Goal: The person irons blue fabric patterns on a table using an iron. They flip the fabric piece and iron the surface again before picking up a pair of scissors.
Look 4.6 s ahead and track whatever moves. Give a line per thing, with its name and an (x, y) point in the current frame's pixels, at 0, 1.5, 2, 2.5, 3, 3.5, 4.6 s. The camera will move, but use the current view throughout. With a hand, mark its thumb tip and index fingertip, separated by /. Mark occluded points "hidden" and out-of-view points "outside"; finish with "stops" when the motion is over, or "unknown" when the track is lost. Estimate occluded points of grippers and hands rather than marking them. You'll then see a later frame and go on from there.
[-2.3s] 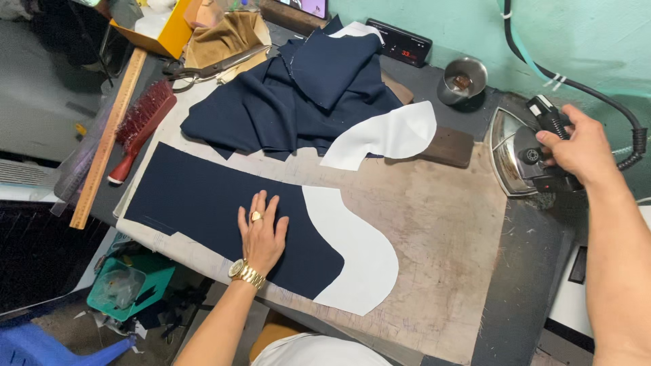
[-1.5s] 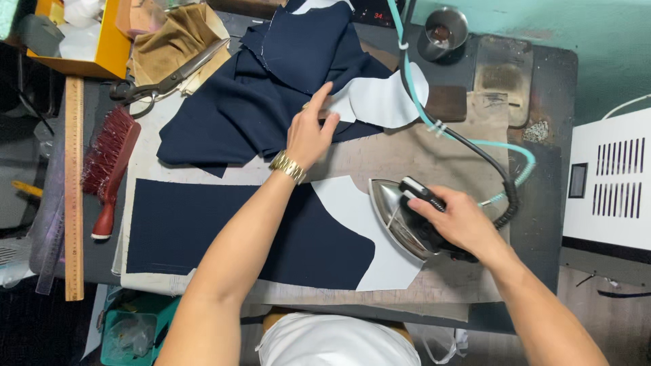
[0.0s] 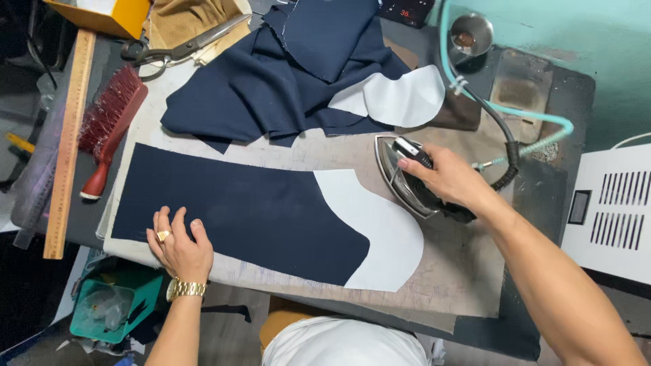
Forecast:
steam iron: (417, 179) (421, 217) (430, 257) (402, 276) (370, 302) (400, 316) (378, 270)
right hand: (398, 159)/(415, 163) (405, 200)/(429, 206) (427, 235)/(443, 243) (390, 295)/(418, 274) (350, 334)/(370, 311) (385, 349)/(405, 328) (360, 267)/(388, 269)

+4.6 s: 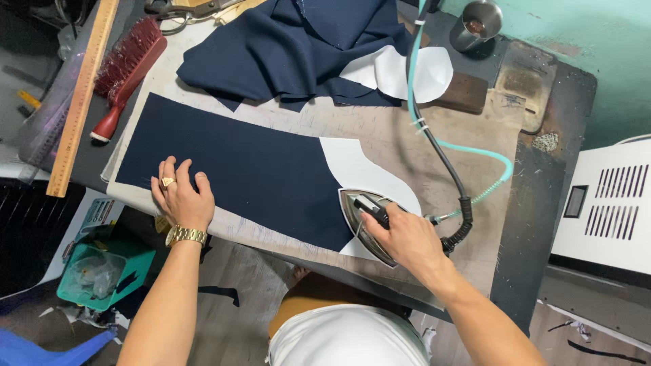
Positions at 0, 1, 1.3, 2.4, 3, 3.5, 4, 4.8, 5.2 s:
steam iron: (378, 226) (318, 162) (272, 177) (363, 179) (352, 166) (410, 218) (405, 262) (383, 237) (409, 199)
left hand: (200, 176)/(189, 164) (193, 173)/(183, 162) (175, 177)/(175, 165) (182, 164)/(178, 152) stops
right hand: (362, 220)/(388, 228) (293, 143)/(322, 153) (240, 169)/(276, 172) (351, 166)/(378, 173) (335, 147)/(361, 160) (395, 227)/(423, 226) (383, 294)/(411, 279) (353, 246)/(384, 249) (401, 181)/(424, 195)

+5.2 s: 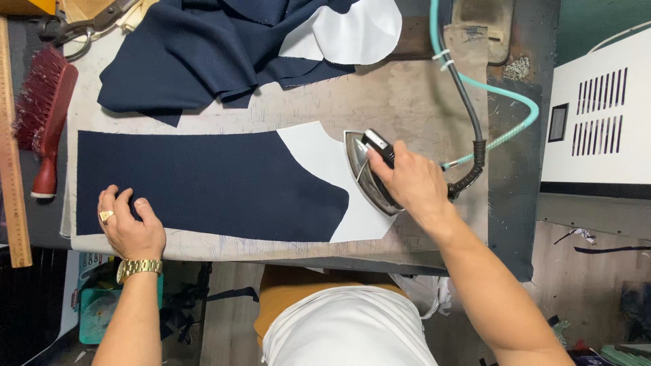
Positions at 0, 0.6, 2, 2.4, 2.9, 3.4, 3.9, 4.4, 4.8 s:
steam iron: (382, 173) (348, 174) (338, 168) (287, 137) (328, 176) (379, 180) (381, 221) (340, 243) (385, 221)
right hand: (369, 157)/(397, 164) (328, 174)/(357, 169) (318, 168)/(348, 163) (260, 136)/(294, 125) (307, 184)/(336, 171) (368, 181)/(401, 173) (373, 258)/(394, 232) (318, 279)/(343, 258) (375, 213)/(397, 219)

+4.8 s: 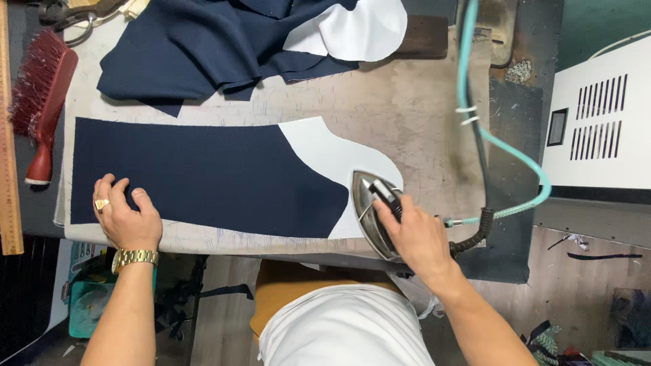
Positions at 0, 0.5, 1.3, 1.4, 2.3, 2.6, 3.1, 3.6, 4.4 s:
steam iron: (384, 217) (402, 173) (363, 211) (363, 218) (362, 213) (347, 196) (286, 164) (310, 157) (325, 163)
right hand: (375, 209)/(396, 215) (396, 147)/(421, 162) (356, 236)/(384, 215) (355, 246)/(380, 221) (345, 221)/(376, 215) (331, 189)/(364, 194) (261, 152)/(297, 151) (283, 138)/(323, 145) (312, 167)/(340, 155)

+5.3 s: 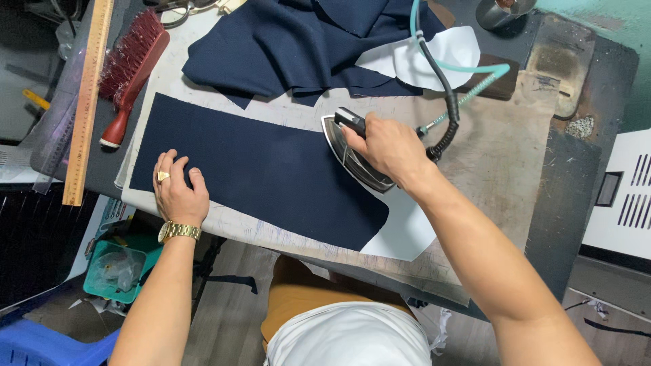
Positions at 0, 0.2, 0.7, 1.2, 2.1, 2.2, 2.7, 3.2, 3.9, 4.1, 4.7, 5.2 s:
steam iron: (361, 150) (381, 147) (410, 181) (432, 209) (366, 253) (373, 246) (374, 191) (397, 192) (512, 204) (496, 209) stops
navy sleeve piece with white interfacing: (283, 181) (283, 181) (283, 181) (283, 181) (283, 181) (283, 181) (283, 181) (283, 181) (296, 182) (297, 179) (222, 151) (178, 140)
left hand: (193, 169)/(187, 160) (194, 168)/(188, 159) (193, 170)/(187, 160) (194, 169)/(188, 160) (193, 171)/(188, 159) (192, 171)/(187, 160) (192, 170)/(187, 161) (193, 170)/(186, 160) (161, 144)/(137, 129) (160, 135)/(159, 132) (57, 98)/(52, 91) (216, 82)/(222, 55)
right hand: (343, 132)/(372, 137) (366, 120)/(393, 136) (403, 158)/(428, 176) (426, 214)/(454, 212) (344, 283)/(372, 267) (348, 273)/(380, 261) (359, 180)/(382, 182) (387, 170)/(411, 185) (519, 204)/(530, 201) (420, 229)/(427, 221) (318, 208)/(330, 200) (278, 194)/(283, 186)

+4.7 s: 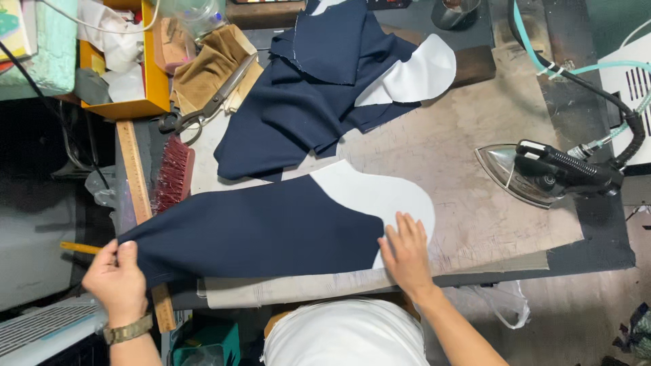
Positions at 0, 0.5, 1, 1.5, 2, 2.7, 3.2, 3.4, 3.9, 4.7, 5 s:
navy sleeve piece with white interfacing: (280, 226) (247, 234) stops
plain navy sleeve piece: (290, 122) (290, 122) (269, 68) (207, 55) (318, 157) (276, 217) (278, 205) (270, 203) (268, 216) (265, 127) (340, 192)
left hand: (131, 243)/(124, 239) (252, 171)/(250, 147) outside outside (150, 173)/(143, 145) (140, 243)/(144, 249) (112, 220)/(93, 240) (99, 216)/(80, 238) (122, 226)/(117, 218) (57, 200)/(46, 193) (193, 205)/(191, 208)
right hand: (383, 238)/(390, 226) (347, 242)/(348, 234) (344, 162)/(361, 135) (408, 54)/(411, 42) (445, 87)/(447, 92) (392, 190)/(414, 173) (394, 179)/(397, 184) (392, 179)/(392, 181) (373, 197)/(379, 203) (482, 133)/(481, 124) (493, 206)/(484, 193)

